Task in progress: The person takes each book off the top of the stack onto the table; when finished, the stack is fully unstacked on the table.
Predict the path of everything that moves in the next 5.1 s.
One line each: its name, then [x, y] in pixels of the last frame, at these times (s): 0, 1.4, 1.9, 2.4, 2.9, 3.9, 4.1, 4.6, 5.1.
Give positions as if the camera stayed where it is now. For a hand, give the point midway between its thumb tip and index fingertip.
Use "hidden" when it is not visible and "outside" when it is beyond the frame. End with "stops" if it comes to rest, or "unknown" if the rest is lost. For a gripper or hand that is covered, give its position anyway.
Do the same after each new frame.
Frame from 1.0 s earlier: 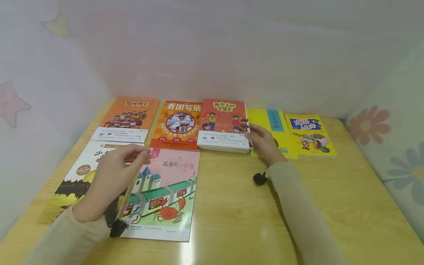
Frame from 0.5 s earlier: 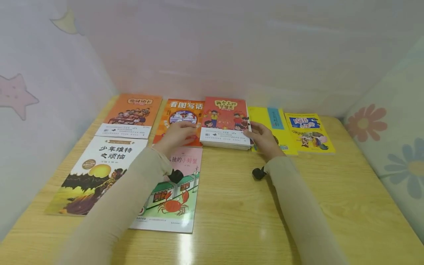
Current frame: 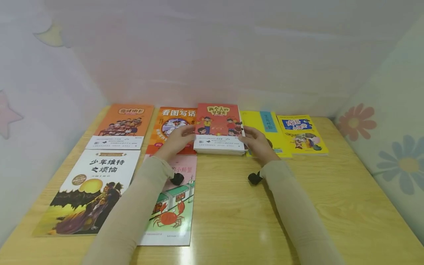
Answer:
red book with cartoon children and a white band: [219, 127] [227, 131] [229, 134] [236, 146] [242, 171] [225, 195] stops
left hand: [190, 131] [186, 145] unknown
right hand: [234, 131] [244, 135] [245, 139] [255, 148] [262, 172] [245, 196] [248, 189] [248, 148] [239, 135]

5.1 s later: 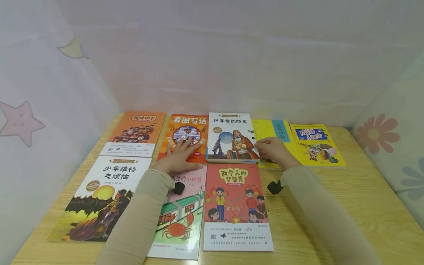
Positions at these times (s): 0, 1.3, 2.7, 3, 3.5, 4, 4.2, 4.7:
white book with a scientist and telescope: [232, 136] [236, 137] [250, 153] [264, 165] [302, 196] [306, 214] [304, 214] [301, 209]
right hand: [250, 144] [254, 144] [269, 158] [282, 172] [324, 202] [330, 221] [328, 221] [321, 213]

